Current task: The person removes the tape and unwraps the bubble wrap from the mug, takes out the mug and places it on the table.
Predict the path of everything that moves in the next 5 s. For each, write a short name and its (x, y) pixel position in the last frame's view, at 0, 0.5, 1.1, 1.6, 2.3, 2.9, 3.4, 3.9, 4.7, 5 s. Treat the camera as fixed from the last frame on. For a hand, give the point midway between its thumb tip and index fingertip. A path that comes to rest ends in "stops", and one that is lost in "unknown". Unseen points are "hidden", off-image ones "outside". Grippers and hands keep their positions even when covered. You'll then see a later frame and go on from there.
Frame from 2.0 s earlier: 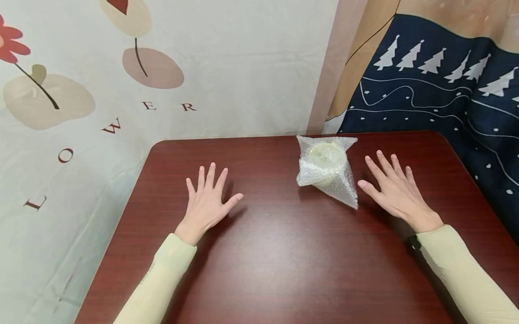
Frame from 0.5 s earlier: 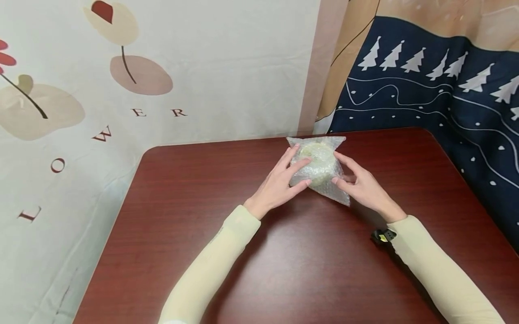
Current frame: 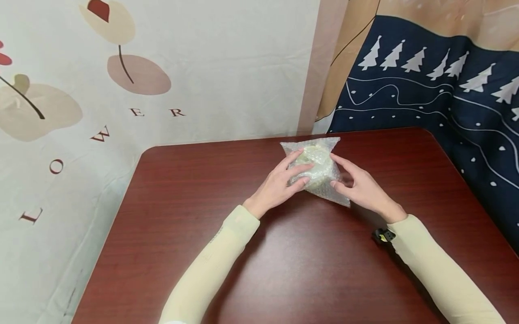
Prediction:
right hand: (325, 169) (321, 176) (321, 178) (320, 179) (319, 173) (319, 168) (318, 161) (320, 151) (316, 133) (320, 125)

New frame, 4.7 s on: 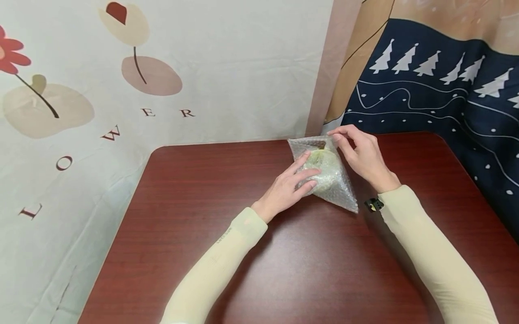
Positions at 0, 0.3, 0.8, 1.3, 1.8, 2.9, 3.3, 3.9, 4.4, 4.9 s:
clear bubble wrap sheet: (326, 170) (323, 161) (324, 160) (323, 160) (323, 160) (323, 160) (323, 161) (323, 160) (323, 163) (324, 166)
left hand: (311, 178) (311, 178) (311, 178) (311, 178) (310, 179) (305, 173) (303, 186) (300, 189) (302, 173) (305, 169)
right hand: (326, 135) (330, 128) (335, 152) (332, 166) (331, 165) (336, 167) (337, 167) (342, 165) (345, 172) (351, 186)

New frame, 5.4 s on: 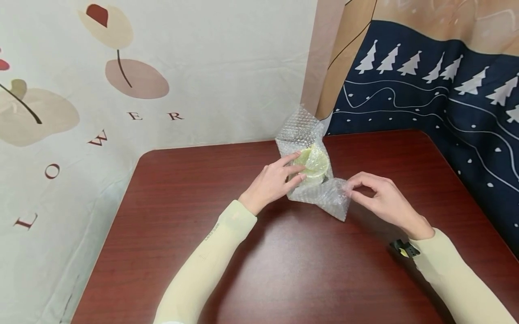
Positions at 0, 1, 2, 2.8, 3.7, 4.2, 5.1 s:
clear bubble wrap sheet: (313, 167) (310, 175) (311, 181) stops
right hand: (339, 195) (326, 223) (320, 248) (320, 174) stops

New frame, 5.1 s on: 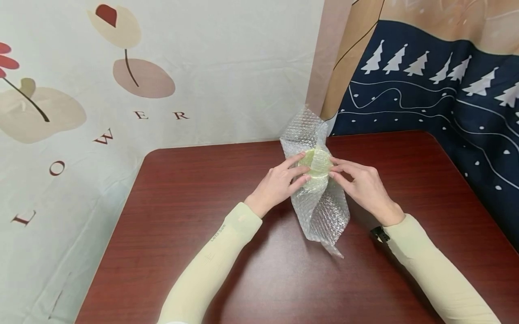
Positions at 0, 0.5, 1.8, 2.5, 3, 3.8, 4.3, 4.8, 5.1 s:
clear bubble wrap sheet: (316, 184) (317, 185) (326, 183) stops
right hand: (324, 173) (333, 168) (367, 164) (372, 169) (373, 171) (341, 161) (325, 162) stops

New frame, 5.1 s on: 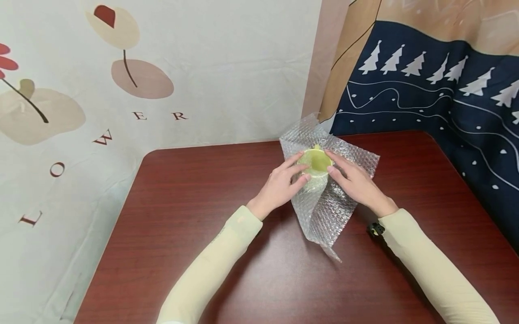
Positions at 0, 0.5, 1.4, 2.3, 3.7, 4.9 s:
left hand: (303, 171) (311, 174) (319, 176) (311, 175) (300, 174) (290, 171)

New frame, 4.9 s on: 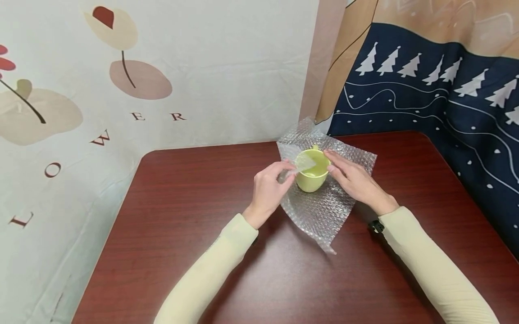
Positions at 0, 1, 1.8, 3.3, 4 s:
clear bubble wrap sheet: (320, 188) (309, 192) (304, 194) (302, 195) (300, 196)
left hand: (288, 171) (247, 168) (238, 187) (246, 200) (268, 198)

